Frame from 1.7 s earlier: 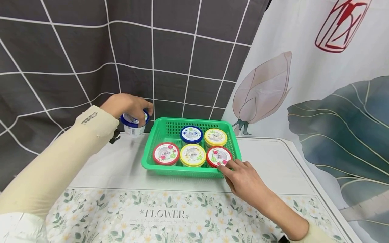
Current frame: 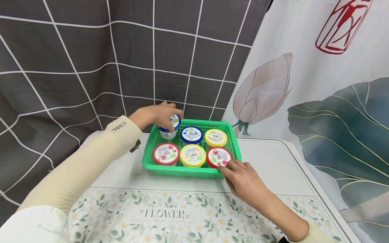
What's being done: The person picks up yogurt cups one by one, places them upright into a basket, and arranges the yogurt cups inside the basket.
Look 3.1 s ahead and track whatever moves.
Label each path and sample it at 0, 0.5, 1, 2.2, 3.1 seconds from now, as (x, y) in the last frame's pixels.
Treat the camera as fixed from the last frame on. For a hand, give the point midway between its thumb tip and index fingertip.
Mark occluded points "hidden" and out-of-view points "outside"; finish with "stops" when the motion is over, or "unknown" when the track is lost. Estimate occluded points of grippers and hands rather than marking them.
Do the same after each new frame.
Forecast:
yogurt cup with blue lid: (168, 126) (174, 130) (170, 133) stops
left hand: (180, 125) (184, 130) (180, 132) stops

